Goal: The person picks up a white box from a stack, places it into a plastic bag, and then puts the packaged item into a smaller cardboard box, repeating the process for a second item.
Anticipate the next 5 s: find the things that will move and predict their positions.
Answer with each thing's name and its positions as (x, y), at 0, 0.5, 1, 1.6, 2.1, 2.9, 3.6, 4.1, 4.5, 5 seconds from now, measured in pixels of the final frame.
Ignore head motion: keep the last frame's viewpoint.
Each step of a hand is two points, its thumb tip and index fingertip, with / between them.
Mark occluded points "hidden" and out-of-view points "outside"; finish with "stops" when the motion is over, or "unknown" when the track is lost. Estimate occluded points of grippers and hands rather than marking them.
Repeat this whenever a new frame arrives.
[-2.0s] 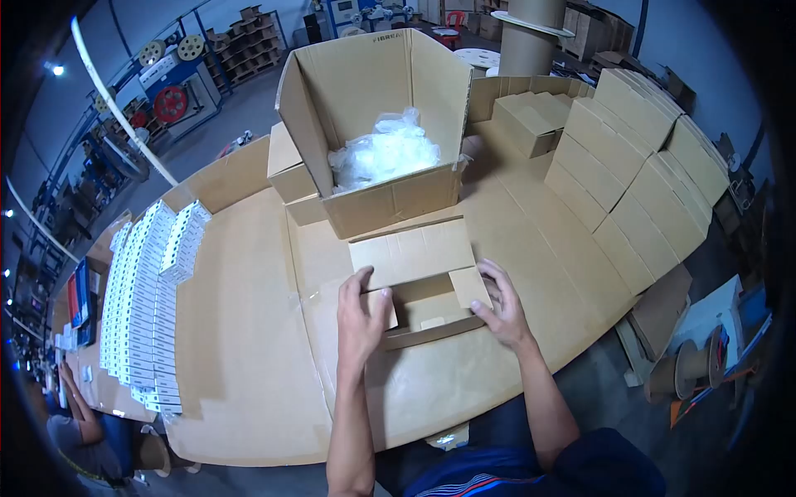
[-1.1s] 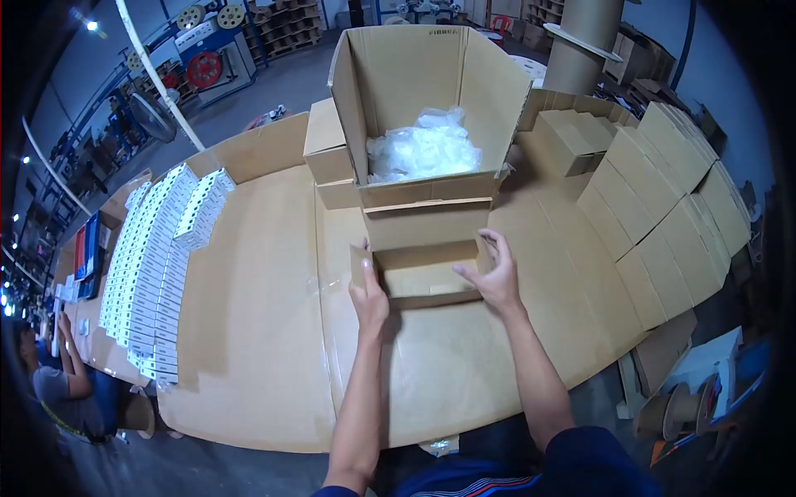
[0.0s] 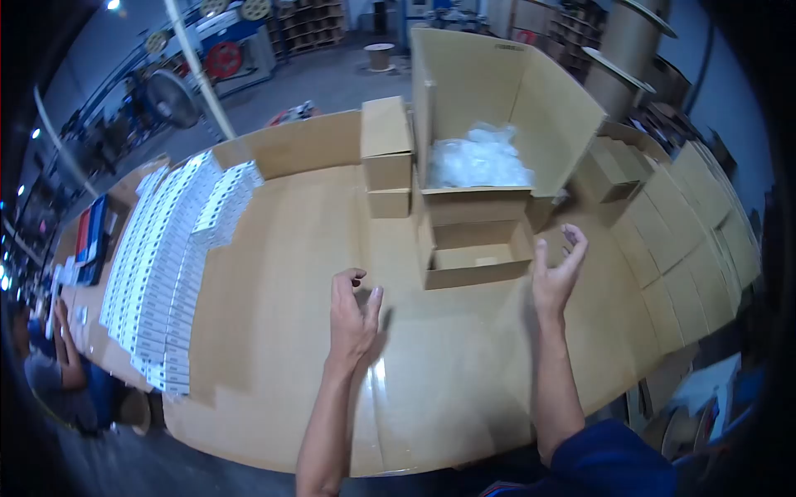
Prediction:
small white box with logo: hidden (195, 233) (200, 230) (305, 274) (556, 138) (575, 133) (540, 116) (560, 115) (598, 277) (566, 388)
clear plastic bag: hidden hidden hidden hidden hidden (530, 136) (495, 117) (517, 121) (544, 251) (517, 391)
left hand: (377, 289)/(362, 274) (215, 248)/(203, 230) (209, 249)/(206, 233) (310, 304)/(299, 298) (486, 161)/(482, 150) (517, 132)/(509, 132) (470, 129)/(457, 121) (495, 124)/(495, 129) (526, 281)/(517, 272) (504, 389)/(479, 360)
right hand: (537, 243)/(561, 227) (253, 245)/(238, 231) (235, 235)/(214, 215) (306, 276)/(299, 271) (545, 151)/(533, 147) (541, 150)/(547, 124) (520, 114)/(519, 119) (539, 123)/(540, 127) (561, 284)/(558, 283) (546, 397)/(546, 391)

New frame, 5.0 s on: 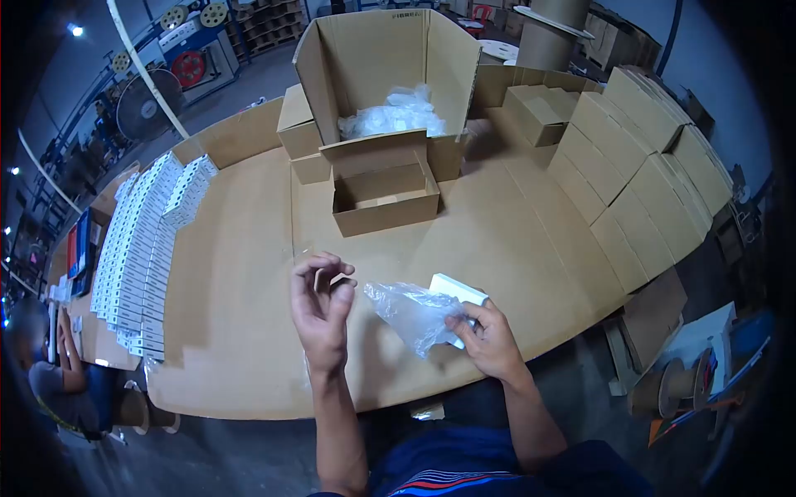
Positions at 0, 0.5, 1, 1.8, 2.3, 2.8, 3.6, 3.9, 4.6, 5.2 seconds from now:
small white box with logo: (456, 306) (462, 317) (458, 315) (459, 301) (433, 285) (437, 300) (462, 260) (442, 294) (413, 305) (401, 291)
clear plastic bag: (413, 314) (428, 338) (424, 330) (417, 318) (427, 338) (424, 345) (427, 344) (425, 344) (429, 346) (415, 331)
left hand: (358, 290)/(327, 259) (414, 325)/(405, 316) (404, 278)/(397, 261) (420, 323)/(410, 311) (423, 341)/(416, 322) (424, 340)/(417, 325) (419, 346)/(416, 332) (414, 347)/(414, 335) (412, 351)/(406, 347) (421, 346)/(413, 332)
right hand: (446, 321)/(450, 316) (447, 342)/(451, 332) (446, 339)/(451, 333) (453, 325)/(449, 313) (456, 301)/(466, 284) (443, 332)/(456, 298) (477, 268)/(468, 268) (445, 322)/(446, 305) (428, 335)/(413, 312) (406, 300)/(409, 294)

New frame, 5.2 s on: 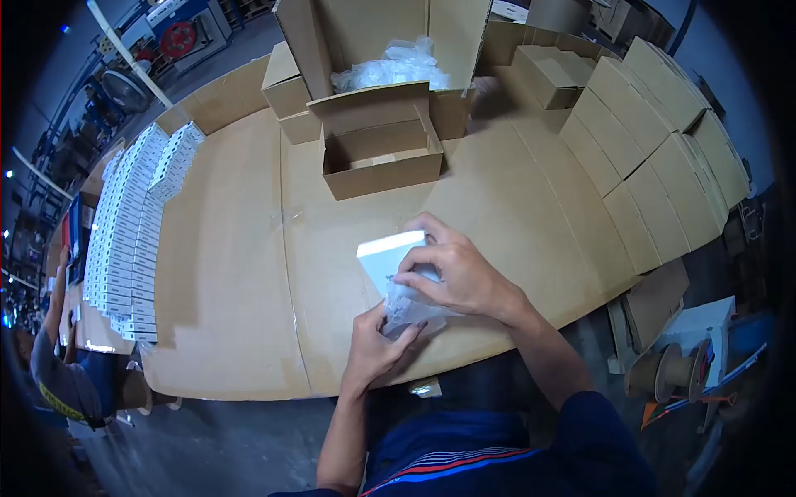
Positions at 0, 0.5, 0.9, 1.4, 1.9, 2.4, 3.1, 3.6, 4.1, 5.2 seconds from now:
small white box with logo: (398, 266) (422, 252) (434, 270) (407, 273) (396, 268) (410, 278) (412, 287) (402, 296) (405, 305) (386, 122)
clear plastic bag: (414, 311) (413, 313) (414, 320) (412, 322) (404, 309) (402, 293) (405, 288) (399, 293) (403, 303) (383, 119)
left hand: (421, 326)/(412, 309) (417, 325)/(411, 312) (417, 325)/(413, 309) (391, 309)/(394, 290) (371, 299)/(382, 280) (362, 295)/(369, 265) (381, 296)/(372, 262) (372, 287)/(391, 287) (355, 291)/(370, 277) (359, 195)/(333, 161)
right hand: (405, 277)/(408, 269) (445, 268)/(442, 260) (464, 278)/(455, 277) (433, 271)/(416, 268) (440, 278)/(435, 265) (443, 274)/(438, 266) (413, 298)/(418, 264) (440, 292)/(438, 282) (418, 319)/(415, 294) (398, 135)/(403, 132)

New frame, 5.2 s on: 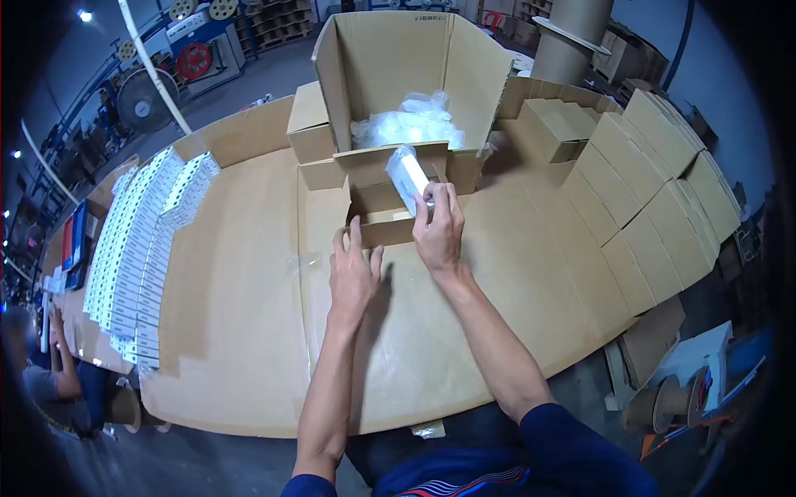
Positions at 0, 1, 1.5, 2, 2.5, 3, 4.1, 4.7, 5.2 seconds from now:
small white box with logo: (410, 181) (440, 192) stops
clear plastic bag: (408, 178) (438, 191) stops
small white box with logo: hidden hidden (161, 216) (163, 210) (180, 216) (403, 98) (438, 68) (462, 258) (445, 315)
clear plastic bag: hidden hidden hidden hidden hidden hidden (412, 87) (399, 263) (425, 359)
left hand: (380, 248)/(357, 215) (373, 260)/(346, 220) (185, 238)/(178, 230) (172, 230)/(168, 218) (191, 238)/(181, 233) (369, 111)/(354, 120) (406, 70)/(409, 79) (351, 233)/(361, 244) (384, 348)/(383, 324)
right hand: (423, 195)/(427, 193) (452, 202)/(456, 196) (216, 237)/(210, 230) (199, 216)/(189, 209) (184, 214)/(183, 203) (413, 120)/(398, 115) (421, 80)/(420, 88) (440, 283)/(444, 285) (452, 311)/(442, 326)

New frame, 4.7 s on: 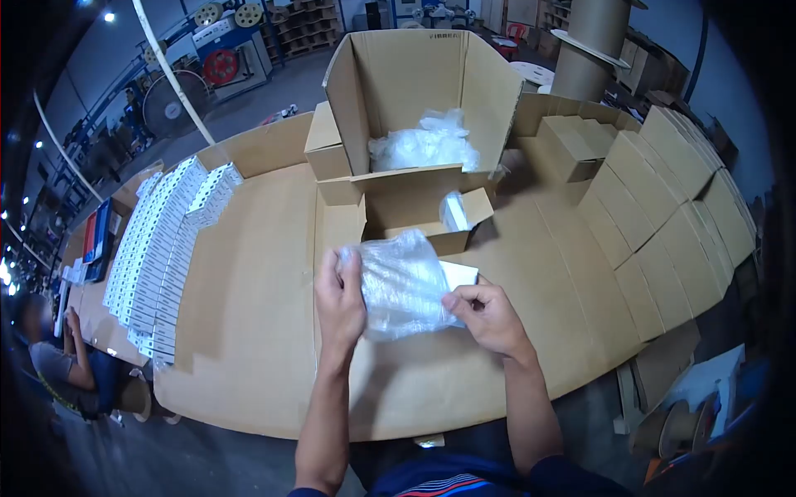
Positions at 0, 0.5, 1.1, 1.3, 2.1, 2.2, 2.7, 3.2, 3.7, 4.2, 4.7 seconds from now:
small white box with logo: (456, 286) (439, 338) (455, 357) (459, 359) (457, 368) (458, 364) (472, 341) (411, 357) (407, 359) (403, 350) (411, 364)
clear plastic bag: (400, 286) (422, 376) (415, 374) (417, 378) (412, 373) (413, 363) (411, 372) (413, 380) (414, 380) (408, 375) (410, 358)
left hand: (355, 256)/(364, 266) (381, 364)/(380, 343) (379, 369)/(380, 370) (397, 377)/(383, 366) (339, 343)/(328, 331) (359, 360)/(336, 338) (419, 391)/(396, 363) (421, 391)/(403, 363) (413, 384)/(405, 365) (374, 361)/(393, 357) (369, 362)/(380, 339)
right hand: (438, 307)/(444, 308) (451, 333)/(440, 346) (442, 371)/(444, 372) (441, 376)/(448, 374) (448, 387)/(452, 383) (448, 381)/(453, 378) (479, 353)/(485, 320) (435, 347)/(448, 326) (428, 333)/(434, 326) (442, 348)/(434, 343) (445, 345)/(433, 335)

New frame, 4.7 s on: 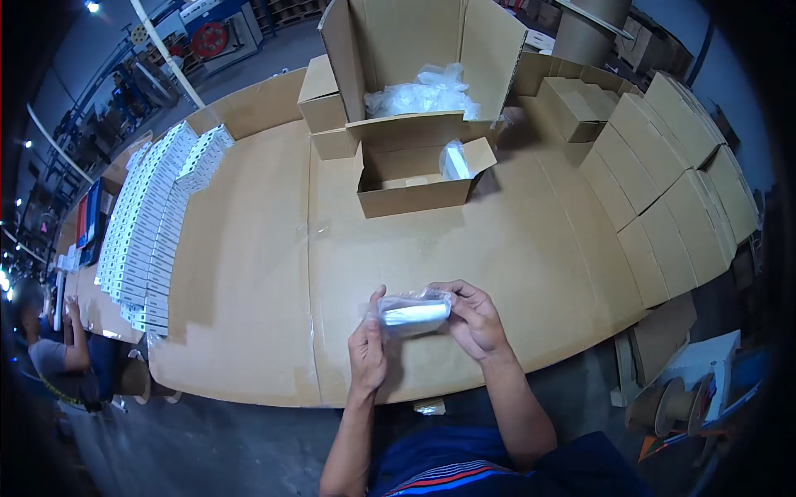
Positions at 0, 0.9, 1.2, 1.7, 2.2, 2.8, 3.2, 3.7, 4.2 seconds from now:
small white box with logo: (414, 316) (421, 322) (412, 311) (415, 318) (416, 311) (455, 147) (445, 155) (439, 165) (420, 160)
clear plastic bag: (412, 312) (417, 316) (410, 309) (415, 316) (415, 314) (452, 142) (444, 153) (437, 163) (414, 158)
left hand: (368, 317)/(379, 293) (399, 316)/(398, 299) (384, 302)/(394, 296) (370, 303)/(382, 309) (410, 323)/(407, 309) (376, 234)/(361, 193) (384, 221)/(367, 184) (381, 223)/(366, 183) (241, 223)/(231, 207)
right hand: (450, 296)/(437, 286) (440, 297)/(442, 269) (442, 331)/(440, 323) (434, 330)/(428, 310) (440, 312)/(440, 287) (464, 172)/(471, 159) (450, 164)/(455, 153) (448, 170)/(455, 169) (354, 180)/(358, 161)

